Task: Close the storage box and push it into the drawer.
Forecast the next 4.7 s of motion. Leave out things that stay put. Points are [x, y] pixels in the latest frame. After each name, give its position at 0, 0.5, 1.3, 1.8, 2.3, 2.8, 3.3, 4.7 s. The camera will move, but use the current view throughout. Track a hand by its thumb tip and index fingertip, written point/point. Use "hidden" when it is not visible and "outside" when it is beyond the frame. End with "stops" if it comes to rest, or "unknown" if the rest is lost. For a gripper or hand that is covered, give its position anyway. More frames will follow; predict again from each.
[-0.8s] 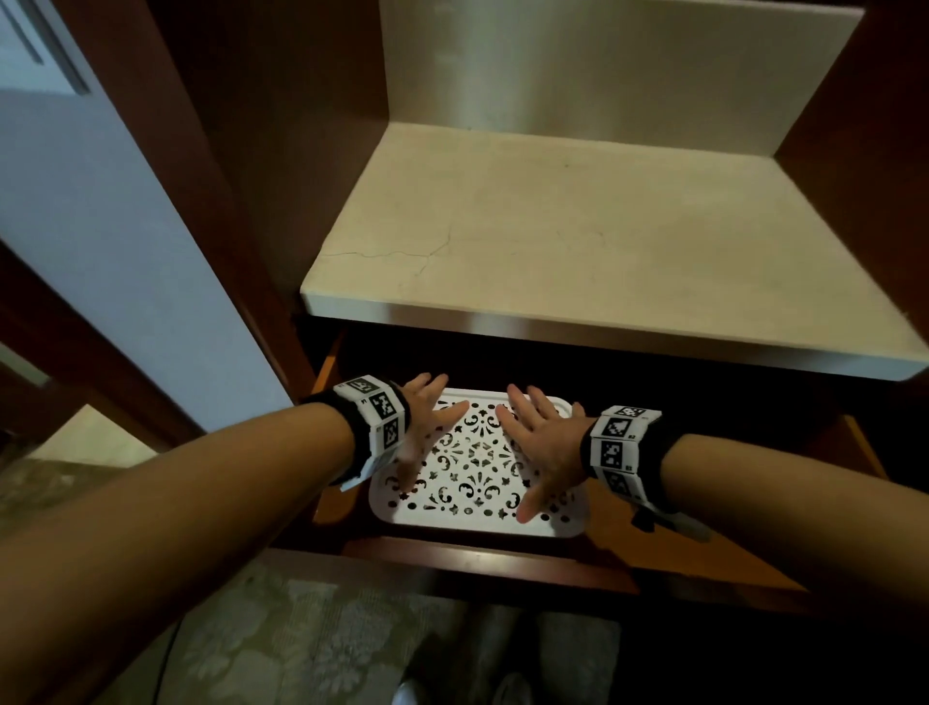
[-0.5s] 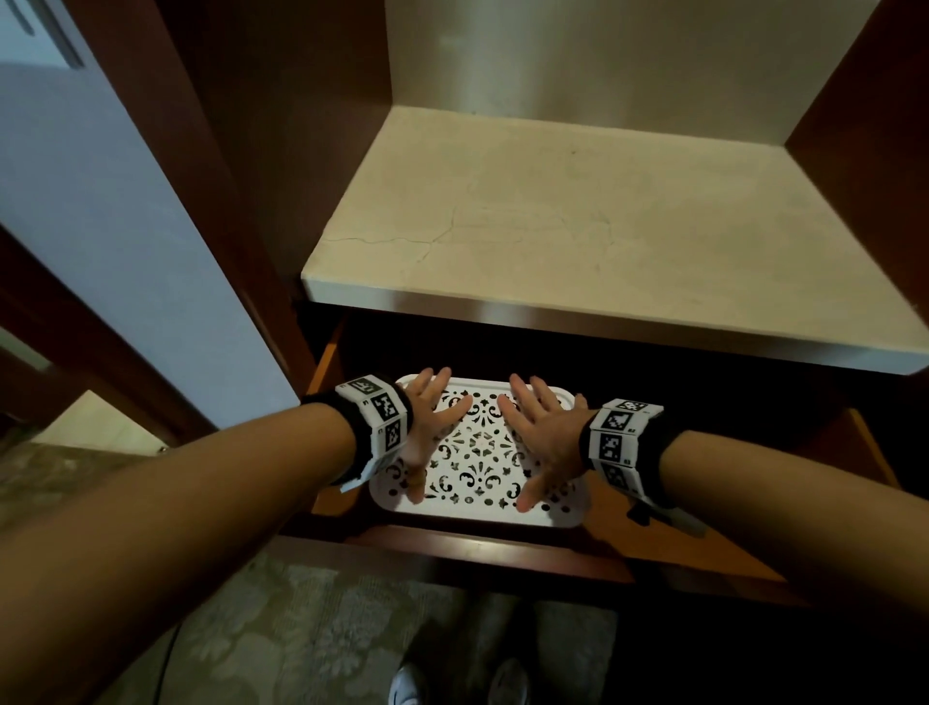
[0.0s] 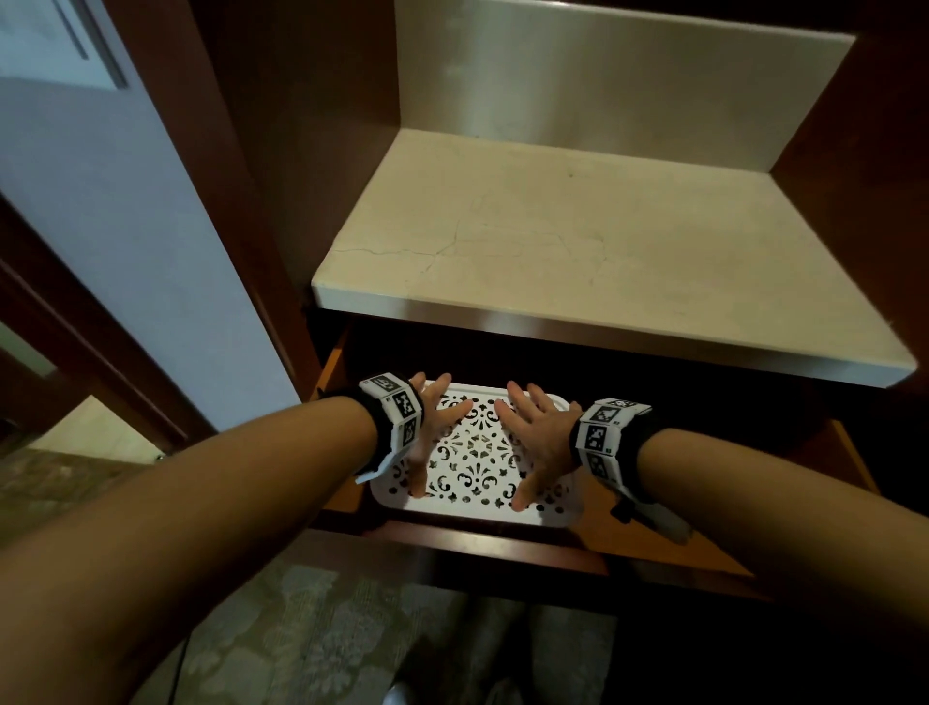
white storage box with patterned lid: [476, 455] [477, 457] [477, 457] [482, 439] [485, 401] [489, 372] [509, 368] hidden
dark wooden drawer: [588, 491] [588, 491] [576, 520] [574, 493] [566, 456] [561, 424] [566, 421] [579, 388]
left hand: [422, 496]/[467, 397] [468, 436]/[469, 380] [503, 539]/[484, 467] [510, 501]/[482, 440] [511, 448]/[484, 400] [512, 405]/[486, 357] [535, 419]/[531, 316] [550, 355]/[553, 305]
right hand: [510, 505]/[499, 401] [526, 441]/[543, 380] [561, 534]/[572, 492] [554, 502]/[568, 462] [552, 454]/[570, 419] [551, 413]/[578, 371] [571, 420]/[614, 338] [629, 384]/[642, 332]

